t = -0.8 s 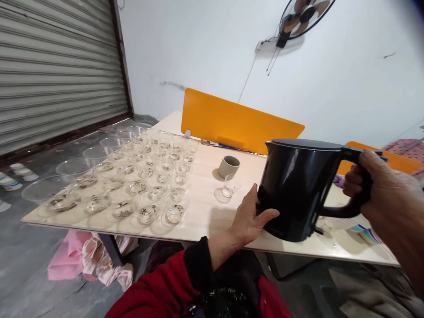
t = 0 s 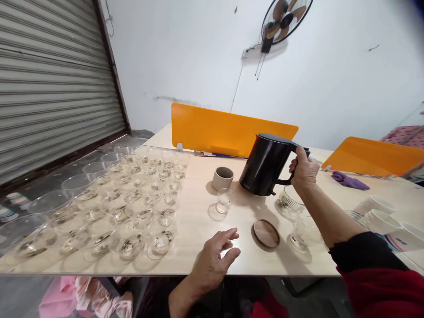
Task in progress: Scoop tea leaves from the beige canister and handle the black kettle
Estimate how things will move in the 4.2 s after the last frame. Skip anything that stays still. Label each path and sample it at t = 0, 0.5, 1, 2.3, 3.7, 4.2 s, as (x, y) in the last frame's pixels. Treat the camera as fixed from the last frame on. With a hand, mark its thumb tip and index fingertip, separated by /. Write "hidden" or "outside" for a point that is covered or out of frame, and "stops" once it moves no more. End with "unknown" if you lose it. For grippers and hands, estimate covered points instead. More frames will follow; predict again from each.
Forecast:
round wooden canister lid: (266, 233) (266, 233) (266, 233) (220, 169) (228, 175) (228, 175)
clear plastic cup: (223, 202) (223, 202) (223, 202) (223, 202) (230, 208) (233, 211)
left hand: (238, 249)/(238, 230) (242, 253)/(241, 232) (241, 252)/(241, 234) (241, 258)/(244, 237) (230, 225)/(222, 204) (222, 228)/(217, 209)

